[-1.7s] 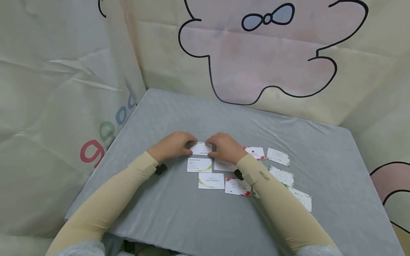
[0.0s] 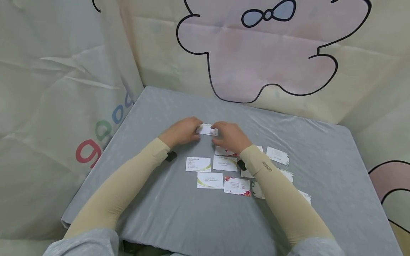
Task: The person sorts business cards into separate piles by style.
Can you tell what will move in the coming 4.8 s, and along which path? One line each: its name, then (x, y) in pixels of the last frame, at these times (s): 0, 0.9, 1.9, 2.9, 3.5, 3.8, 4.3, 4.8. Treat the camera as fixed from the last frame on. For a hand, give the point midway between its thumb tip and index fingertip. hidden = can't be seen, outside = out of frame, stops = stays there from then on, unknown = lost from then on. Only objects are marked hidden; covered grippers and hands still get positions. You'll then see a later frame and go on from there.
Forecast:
white business card with yellow curves: (198, 164) (200, 164) (208, 129) stops
white business card with yellow curves: (210, 181) (210, 181) (210, 181) (210, 181) (210, 181) (212, 181) (211, 181) (211, 161)
left hand: (203, 132) (194, 164) (203, 127) (204, 127) (208, 173) (207, 187) (207, 182) (206, 161)
right hand: (214, 136) (208, 167) (216, 129) (217, 130) (219, 175) (219, 184) (219, 184) (219, 163)

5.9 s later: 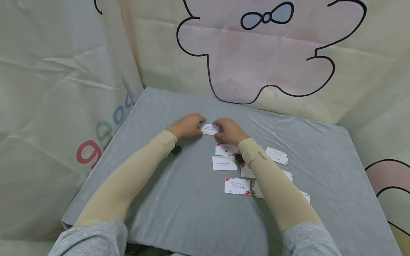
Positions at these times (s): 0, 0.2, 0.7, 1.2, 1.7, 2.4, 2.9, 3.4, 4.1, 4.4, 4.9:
white business card with yellow curves: (224, 164) (224, 164) (224, 164) (224, 164) (229, 166) (225, 158) (209, 129) (206, 128) (210, 128) (218, 128) (218, 128)
left hand: (206, 126) (206, 128) (205, 129) (219, 159) (220, 167) (215, 155) (205, 128) (203, 126) (206, 128) (223, 148) (225, 150)
right hand: (216, 130) (216, 130) (216, 131) (233, 159) (235, 166) (229, 158) (216, 129) (214, 128) (221, 132) (237, 148) (238, 151)

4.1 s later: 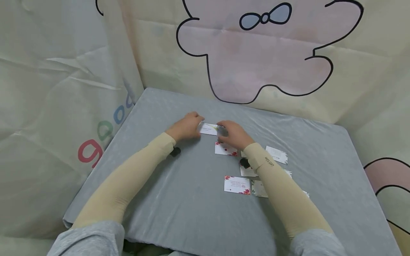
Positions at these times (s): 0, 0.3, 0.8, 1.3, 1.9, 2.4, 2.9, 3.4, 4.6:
white business card with yellow curves: (209, 129) (221, 129) stops
business card with red flowers: (226, 149) (227, 149) (230, 149) (232, 136) stops
business card with red flowers and lines of text: (237, 185) (237, 185) (237, 185) (237, 185) (237, 185) (237, 185) (238, 184) (237, 185) (234, 159)
left hand: (206, 128) (222, 147) (224, 149) (229, 136) (229, 132) (238, 157) (235, 187) (235, 188) (230, 158)
right hand: (220, 132) (236, 147) (238, 150) (241, 138) (241, 133) (250, 154) (251, 187) (251, 190) (245, 162)

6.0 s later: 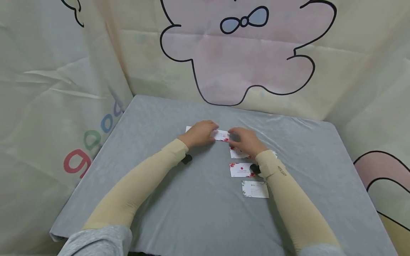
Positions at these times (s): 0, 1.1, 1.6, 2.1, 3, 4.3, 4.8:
business card with red flowers: (238, 154) (238, 147) (220, 134) (220, 134) (221, 135) (221, 135) hidden
business card with red flowers: (242, 170) (242, 170) (242, 170) (242, 170) (242, 170) (235, 157) (219, 133)
left hand: (220, 135) (231, 146) (217, 132) (218, 133) (225, 143) (229, 157) (216, 132)
right hand: (232, 138) (245, 148) (229, 135) (230, 135) (238, 146) (243, 158) (228, 134)

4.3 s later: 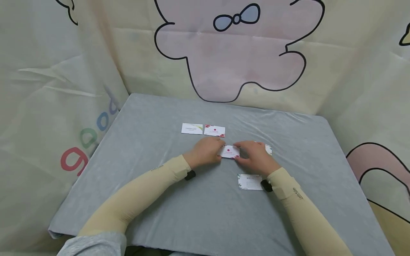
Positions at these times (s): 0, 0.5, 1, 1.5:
business card with red flowers: (229, 151) (215, 129) stops
left hand: (224, 152) (212, 128) stops
right hand: (238, 153) (223, 130) (223, 131) (227, 132)

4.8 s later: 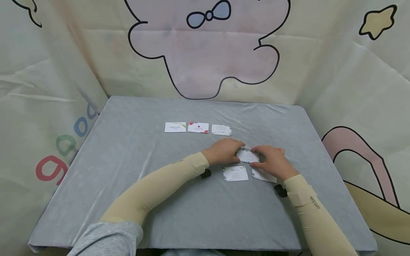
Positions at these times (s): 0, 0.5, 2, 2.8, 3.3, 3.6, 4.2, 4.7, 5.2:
business card with green leaves: (248, 156) (234, 144) (221, 130) (220, 130) (220, 130) (220, 130) (220, 130) (220, 130) hidden
business card with green leaves: (236, 174) (236, 174) (236, 174) (236, 174) (236, 173) (235, 173) (235, 173) (234, 171) (224, 133)
left hand: (245, 153) (231, 139) (218, 127) (225, 147) (230, 177) (229, 176) (228, 174) (227, 170) (219, 133)
right hand: (255, 158) (243, 146) (229, 130) (236, 146) (246, 174) (245, 174) (245, 174) (243, 170) (233, 135)

